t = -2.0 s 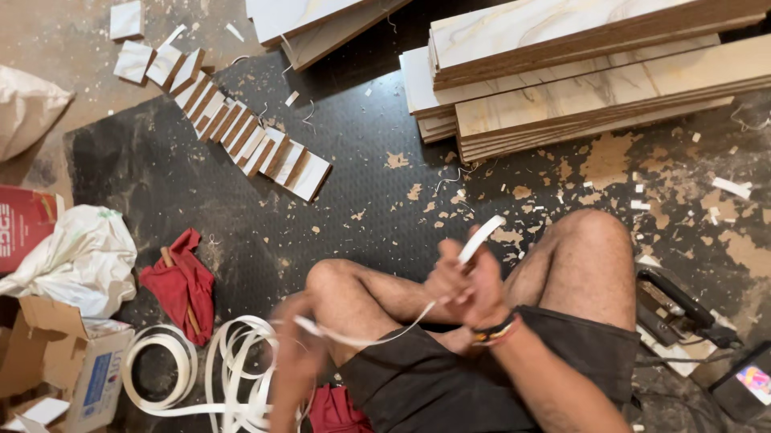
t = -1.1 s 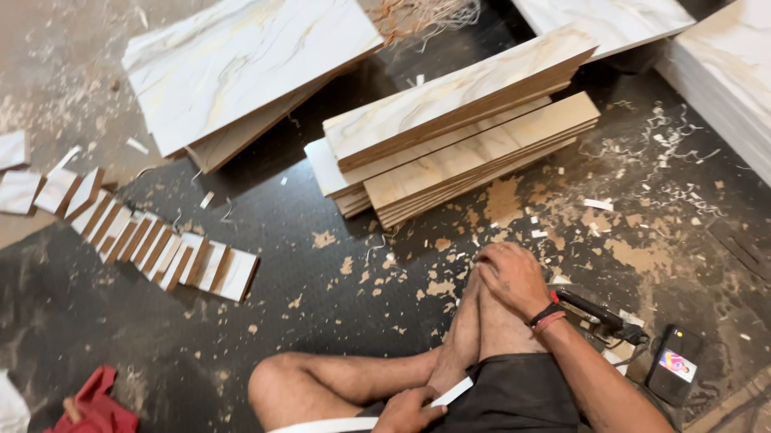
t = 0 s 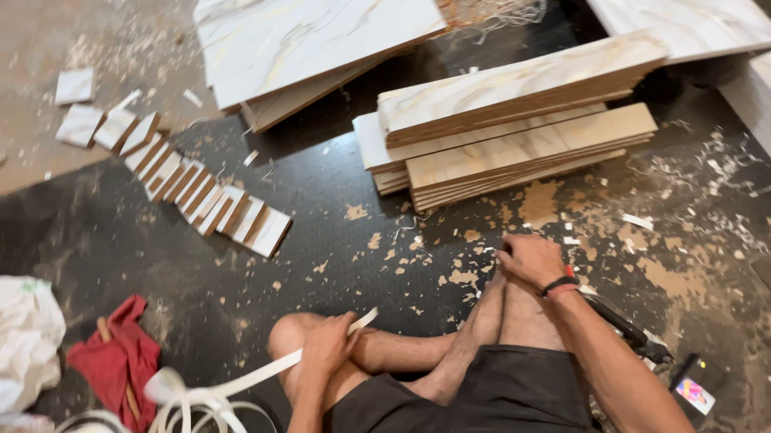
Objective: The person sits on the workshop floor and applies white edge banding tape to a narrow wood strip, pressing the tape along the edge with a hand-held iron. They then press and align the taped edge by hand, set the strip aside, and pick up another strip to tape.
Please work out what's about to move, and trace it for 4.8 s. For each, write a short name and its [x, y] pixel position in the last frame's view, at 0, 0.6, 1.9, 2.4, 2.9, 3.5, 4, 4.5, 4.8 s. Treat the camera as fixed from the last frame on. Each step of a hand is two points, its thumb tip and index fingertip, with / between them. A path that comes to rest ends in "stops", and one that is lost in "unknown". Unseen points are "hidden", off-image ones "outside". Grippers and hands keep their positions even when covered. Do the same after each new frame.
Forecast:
white edge banding tape: [265, 373] [263, 405] [273, 313] [360, 289] [360, 306] [334, 299] stops
left hand: [357, 331]/[350, 322] [337, 326]/[328, 313] [288, 324]/[273, 295] [361, 297]/[352, 276] [358, 315]/[349, 298] [327, 306]/[320, 299] [321, 310]/[319, 299] [325, 304]/[325, 298] [322, 300]/[322, 295]
right hand: [498, 255]/[506, 253] [435, 151]/[443, 143] [606, 292]/[559, 283] [495, 124]/[480, 74] [494, 117]/[482, 72] [481, 118]/[469, 73] [480, 109]/[467, 69] stops

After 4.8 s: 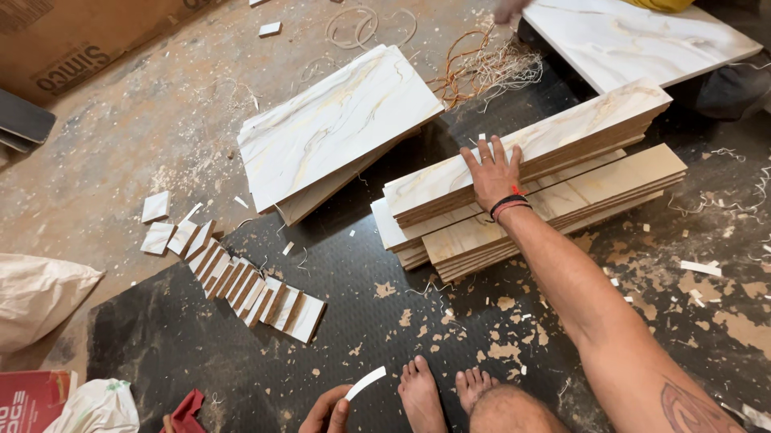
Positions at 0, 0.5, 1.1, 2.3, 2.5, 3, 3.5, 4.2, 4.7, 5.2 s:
white edge banding tape: [361, 384] [360, 384] [360, 386] [360, 395] [370, 390] [419, 332] [443, 259] [388, 313] [372, 338] [373, 324]
long white marble-patterned board: [530, 141] [530, 141] [530, 141] [560, 171] [587, 184] [556, 206] stops
left hand: [345, 392]/[348, 385] [344, 392]/[347, 385] [343, 395]/[346, 387] [342, 415]/[349, 403] [352, 407]/[357, 397] [408, 335]/[411, 330] [427, 245]/[418, 257] [439, 260]/[431, 264] [443, 275]/[435, 262] [442, 276]/[432, 268]
right hand: [487, 175]/[462, 143] [487, 178]/[463, 144] [489, 180]/[463, 144] [522, 202]/[488, 182] [541, 208]/[508, 194] [501, 229]/[501, 197] [639, 170]/[672, 147] [638, 147]/[664, 121] [483, 391]/[478, 378] [472, 387]/[466, 372]

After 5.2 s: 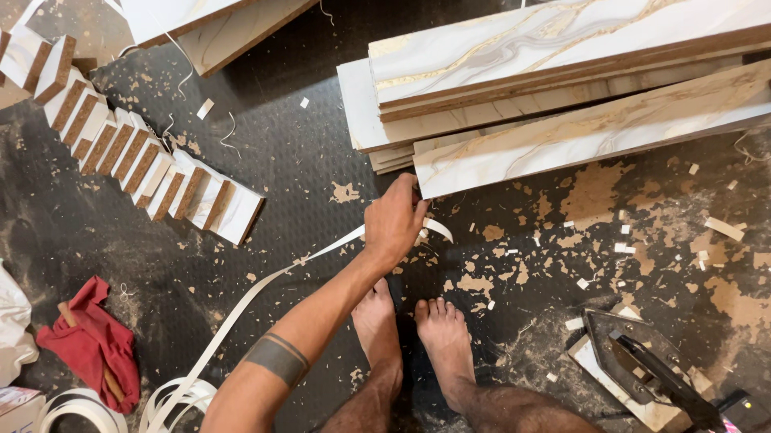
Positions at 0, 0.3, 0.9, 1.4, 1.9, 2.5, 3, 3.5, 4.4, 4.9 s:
white edge banding tape: [325, 250] [330, 267] [320, 277] [303, 288] [325, 275] [292, 230] [284, 258] [255, 341] [277, 298] [273, 320]
long white marble-patterned board: [596, 130] [599, 122] [595, 125] [593, 129] [597, 127] [619, 26] [600, 27] hidden hidden hidden
narrow marble-laminated wood strip: [704, 136] [704, 136] [704, 136] [704, 136] [704, 136] [704, 136] [616, 131] [512, 229] [434, 268] [443, 259]
left hand: [425, 200]/[413, 186] [430, 199]/[419, 186] [437, 197]/[426, 185] [437, 195]/[431, 180] [432, 199]/[427, 176] [403, 112]/[368, 70] [364, 268]/[369, 266] [328, 347]/[342, 347] [383, 258]/[382, 263] [381, 285]/[370, 256]
right hand: [431, 319]/[427, 303] [736, 67]/outside [752, 72]/outside [755, 77]/outside [759, 77]/outside outside [585, 179]/[593, 132] [494, 227]/[479, 215] [424, 317]/[410, 286] [491, 259]/[488, 247]

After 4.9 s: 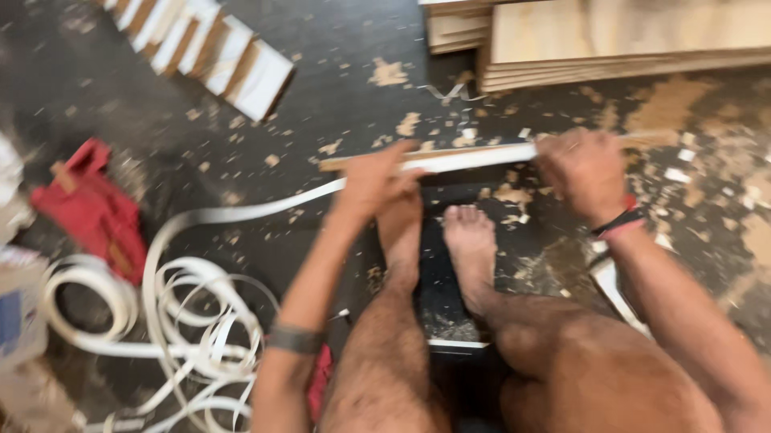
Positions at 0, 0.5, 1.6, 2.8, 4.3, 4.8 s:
white edge banding tape: [301, 198] [392, 165] [352, 177] [369, 176] [348, 180] [305, 186]
narrow marble-laminated wood strip: [500, 149] [510, 151] [386, 176] [398, 177] [401, 176] [406, 175]
black-handled clothes iron: [665, 284] [665, 284] [665, 284] [655, 282] [569, 150] [461, 157]
left hand: [424, 173]/[414, 142] [363, 176]/[365, 157] [485, 170]/[487, 156] [499, 165]/[492, 160] [492, 165]/[494, 161] [409, 183]/[403, 177]
right hand: [542, 162]/[541, 149] [631, 145]/[630, 136] [535, 160]/[529, 144] [672, 281]/[675, 272] [583, 112]/[602, 120] [456, 133]/[477, 136]

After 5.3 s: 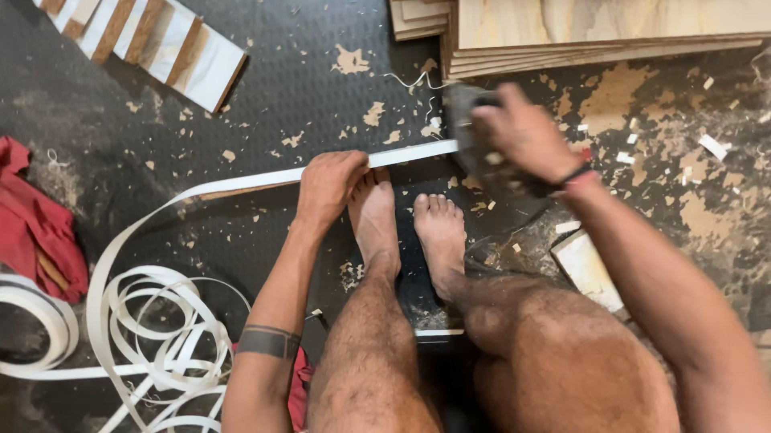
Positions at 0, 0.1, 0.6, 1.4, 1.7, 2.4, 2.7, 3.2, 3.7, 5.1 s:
white edge banding tape: [271, 179] [268, 180] [262, 179] [246, 184] [251, 183] [243, 186] [249, 186] [253, 188] [273, 196] [252, 191]
black-handled clothes iron: [488, 142] [524, 132] [464, 142] [437, 152] [536, 137] [424, 154] [393, 163] [524, 138] [524, 140] [485, 146]
left hand: [364, 170]/[361, 164] [365, 168]/[362, 164] [368, 167]/[363, 163] [339, 175]/[332, 163] [342, 175]/[333, 166] [340, 176]/[333, 165] [339, 177]/[332, 163] [346, 178]/[337, 165] [410, 168]/[400, 153] [341, 180]/[337, 165]
right hand: [484, 109]/[492, 112] [527, 93]/[534, 101] [462, 109]/[481, 106] [425, 126]/[428, 126] [541, 104]/[544, 111] [412, 134]/[421, 127] [373, 145]/[384, 129] [523, 113]/[528, 112] [534, 112]/[542, 114] [481, 123]/[485, 120]

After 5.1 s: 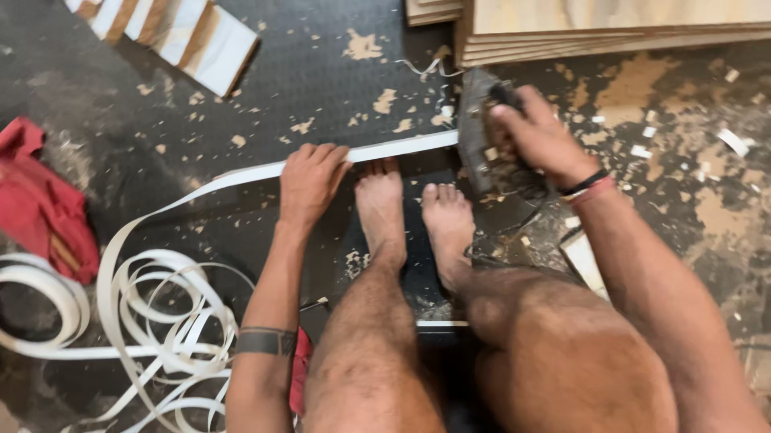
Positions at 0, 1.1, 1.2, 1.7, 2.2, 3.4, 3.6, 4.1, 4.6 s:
white edge banding tape: [259, 173] [298, 165] [298, 165] [295, 169] [278, 179] [286, 182] [283, 183] [282, 180] [288, 178]
narrow marble-laminated wood strip: [379, 153] [402, 147] [400, 146] [400, 148] [394, 149] stops
black-handled clothes iron: [496, 132] [647, 250] stops
left hand: [349, 165]/[345, 150] [409, 156]/[403, 141] [410, 155]/[406, 141] [408, 159]/[402, 145] [384, 155]/[380, 151] stops
right hand: [493, 110]/[497, 107] [484, 174]/[492, 143] [439, 162]/[445, 133] [431, 154]/[437, 140] [372, 127]/[395, 134] [414, 126]/[422, 128] [508, 77]/[522, 93] [560, 91]/[549, 110] [547, 124]/[557, 125]

